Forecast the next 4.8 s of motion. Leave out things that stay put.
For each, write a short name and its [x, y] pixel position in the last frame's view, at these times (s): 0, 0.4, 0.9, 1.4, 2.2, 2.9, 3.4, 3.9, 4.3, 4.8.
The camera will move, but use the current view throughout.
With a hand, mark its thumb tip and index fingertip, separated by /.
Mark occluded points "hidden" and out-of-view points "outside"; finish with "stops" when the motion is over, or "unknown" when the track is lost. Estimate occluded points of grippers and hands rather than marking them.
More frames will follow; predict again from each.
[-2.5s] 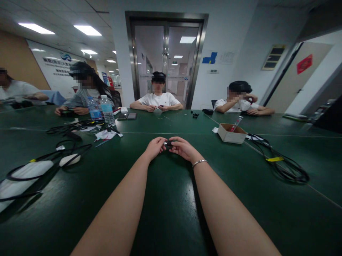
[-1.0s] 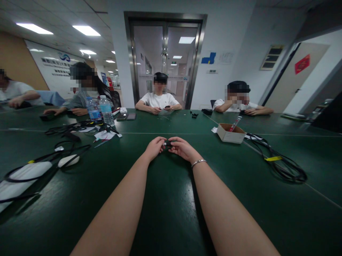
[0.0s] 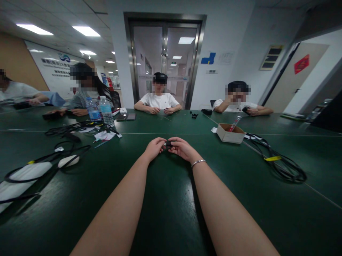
small black plastic cap: hidden hidden hidden [150, 125] [150, 125] [150, 125] [150, 125] [145, 132] [147, 123] [147, 123]
left hand: [164, 142]/[167, 142] [165, 143]/[167, 141] [165, 143]/[167, 142] [164, 142]/[167, 142] [162, 140]/[165, 141] [144, 143]/[139, 137] [149, 144]/[148, 140] [145, 139]/[139, 133] [148, 138]/[147, 134] [156, 138]/[160, 142]

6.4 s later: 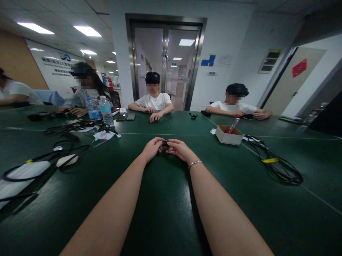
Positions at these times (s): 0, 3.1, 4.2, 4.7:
left hand: [163, 141]/[165, 141] [129, 162]/[129, 147] [164, 142]/[162, 141] [162, 140]/[162, 143]
right hand: [167, 144]/[167, 142] [161, 152]/[161, 149] [168, 144]/[169, 140] [170, 145]/[170, 141]

